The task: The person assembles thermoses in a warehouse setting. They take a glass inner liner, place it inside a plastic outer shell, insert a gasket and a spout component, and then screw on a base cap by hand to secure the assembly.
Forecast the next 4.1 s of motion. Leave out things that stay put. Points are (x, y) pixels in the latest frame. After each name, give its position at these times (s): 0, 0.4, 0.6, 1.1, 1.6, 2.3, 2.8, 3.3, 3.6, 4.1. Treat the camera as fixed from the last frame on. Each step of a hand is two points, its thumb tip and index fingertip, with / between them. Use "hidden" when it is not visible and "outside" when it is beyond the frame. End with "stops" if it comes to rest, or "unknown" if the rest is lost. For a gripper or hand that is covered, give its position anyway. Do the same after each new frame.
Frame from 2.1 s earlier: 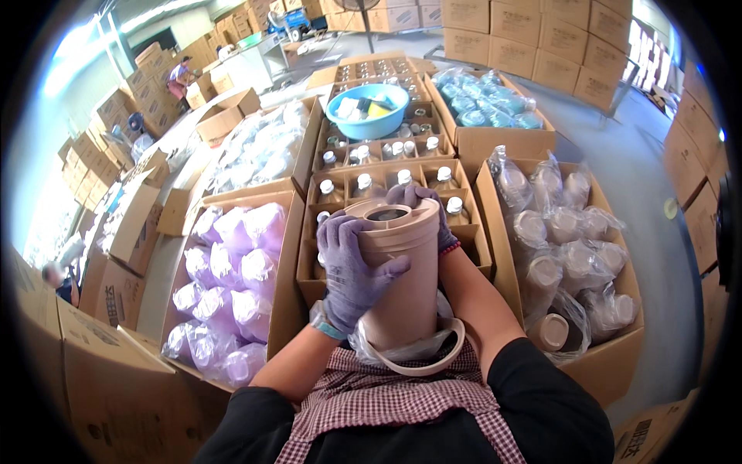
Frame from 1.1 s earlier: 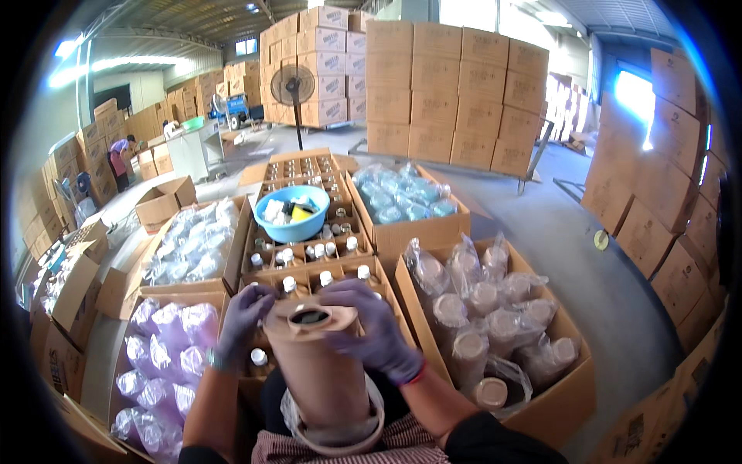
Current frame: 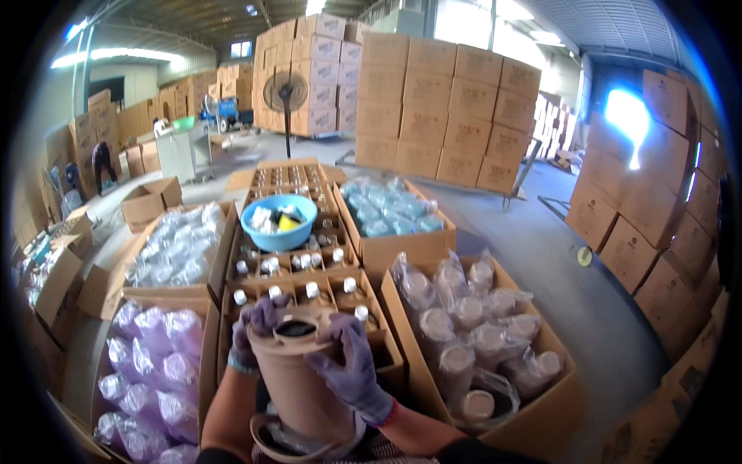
beige thermos shell: (304, 389) (327, 391) (347, 435) (338, 444) (319, 407) (324, 424) (287, 403) (472, 378) (570, 369) (505, 388)
beige base cap: (296, 331) (326, 337) (357, 407) (339, 435) (293, 369) (360, 419) (195, 411) (357, 360) hidden hidden
clear plastic bag: (307, 441) (327, 439) (296, 437) (309, 442) (318, 445) (285, 402) (273, 407) (470, 382) (569, 371) (505, 390)
beige thermos shell: (537, 371) (537, 371) (537, 371) (537, 371) (537, 371) (537, 371) (537, 371) (548, 373) (553, 373) (559, 374)
clear plastic bag: (533, 371) (533, 371) (533, 371) (533, 371) (533, 371) (533, 371) (533, 371) (548, 373) (555, 373) (562, 373)
left hand: (253, 310)/(252, 307) (301, 336)/(291, 348) (312, 341)/(324, 335) (311, 394)/(323, 386) (259, 417)/(266, 407) (208, 363)/(230, 345) (181, 420)/(162, 391) (280, 373)/(294, 363) (291, 380)/(306, 378) (239, 381)/(249, 380)
right hand: (304, 355)/(323, 342) (377, 347)/(360, 340) (389, 406)/(371, 382) (360, 453)/(351, 427) (374, 409)/(368, 402) (382, 457)/(377, 440) (315, 449)/(299, 434) (512, 414)/(502, 398) (574, 399)/(573, 389) (521, 359)/(523, 358)

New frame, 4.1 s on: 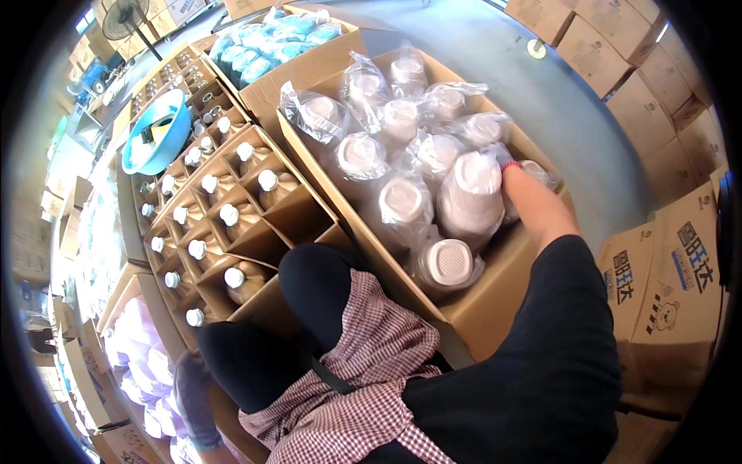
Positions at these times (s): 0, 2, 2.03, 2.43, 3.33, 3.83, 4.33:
beige thermos shell: (473, 200) (498, 217) stops
clear plastic bag: (473, 202) (498, 217) stops
beige thermos shell: (533, 177) (206, 415) (206, 415) (204, 373) (221, 340) stops
beige base cap: hidden (158, 369) (158, 369) (143, 343) (153, 250) (89, 353) hidden
clear plastic bag: (538, 177) outside outside (295, 434) (292, 331) stops
left hand: (181, 362)/(190, 349) (133, 339)/(142, 300) (125, 341)/(135, 297) (275, 425)/(204, 371) (147, 275)/(159, 274) (91, 329)/(119, 336) unknown
right hand: (482, 161)/(483, 159) (268, 382)/(244, 338) (243, 418)/(208, 379) (152, 263)/(141, 251) (194, 203)/(201, 223) (267, 186)/(270, 174) (130, 324)/(74, 223)

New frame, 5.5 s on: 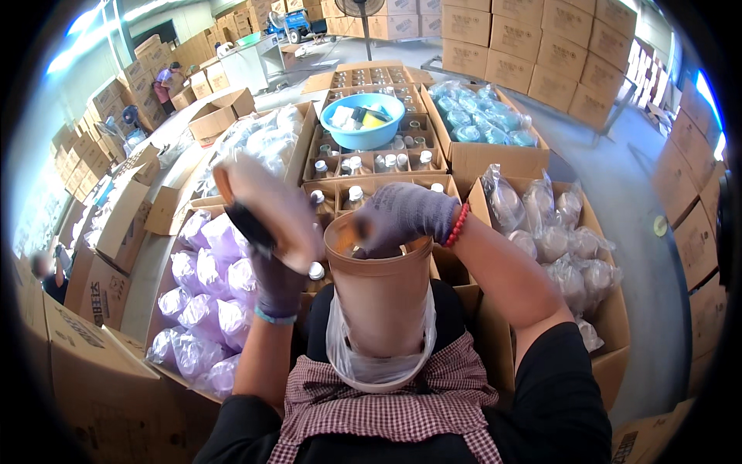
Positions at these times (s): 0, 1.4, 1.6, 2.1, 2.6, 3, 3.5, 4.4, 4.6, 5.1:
beige thermos shell: (380, 296) (392, 297) (399, 302) (395, 304) (404, 300) (394, 301) (396, 366) (404, 350) (373, 417) (320, 331)
beige base cap: (267, 215) (390, 236) (393, 237) (397, 240) (411, 234) (397, 233) (413, 355) (436, 312) (390, 425) (228, 328)
clear plastic bag: (380, 362) (389, 367) (395, 369) (390, 375) (391, 368) (382, 366) (380, 358) (375, 345) (380, 354) (320, 333)
left hand: (241, 230)/(278, 195) (345, 231)/(355, 237) (367, 242)/(363, 245) (353, 216)/(360, 212) (381, 232)/(381, 235) (352, 213)/(359, 235) (386, 246)/(412, 263) (346, 351)/(343, 348) (306, 388)/(298, 377) (216, 290)/(226, 281)
right hand: (367, 258)/(365, 236) (451, 230)/(421, 239) (446, 212)/(419, 233) (436, 256)/(423, 235) (447, 261)/(440, 237) (436, 246)/(433, 231) (437, 357)/(436, 328) (491, 291)/(469, 288) (547, 307)/(510, 300) (426, 338)/(445, 288)

